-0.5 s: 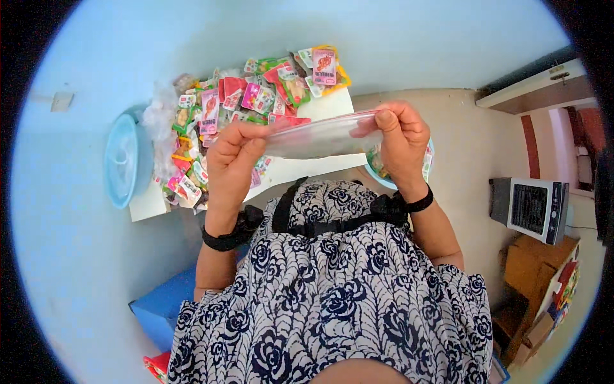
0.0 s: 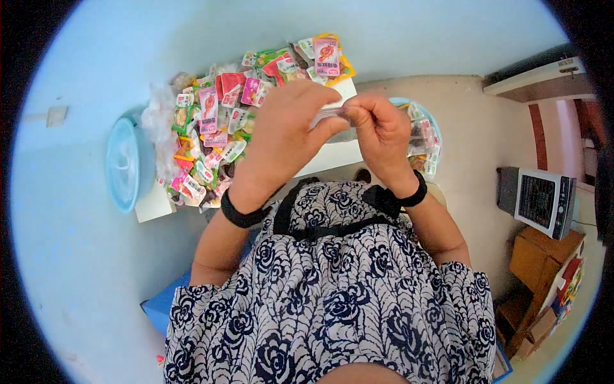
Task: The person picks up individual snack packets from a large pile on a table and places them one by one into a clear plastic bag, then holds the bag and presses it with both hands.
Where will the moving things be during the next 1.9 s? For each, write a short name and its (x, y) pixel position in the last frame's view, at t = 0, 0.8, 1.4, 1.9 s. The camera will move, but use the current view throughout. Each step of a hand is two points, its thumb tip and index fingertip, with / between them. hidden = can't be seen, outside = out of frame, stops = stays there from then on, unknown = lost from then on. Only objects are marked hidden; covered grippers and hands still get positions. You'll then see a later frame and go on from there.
clear plastic zip bag: (341, 125) (335, 124) (336, 136) (316, 148)
left hand: (342, 121)/(334, 100) (298, 125)/(299, 127) (306, 134)/(309, 139) (295, 130)/(298, 142)
right hand: (347, 107)/(349, 108) (368, 108)/(365, 110) (331, 164)/(321, 146) (334, 156)/(332, 155)

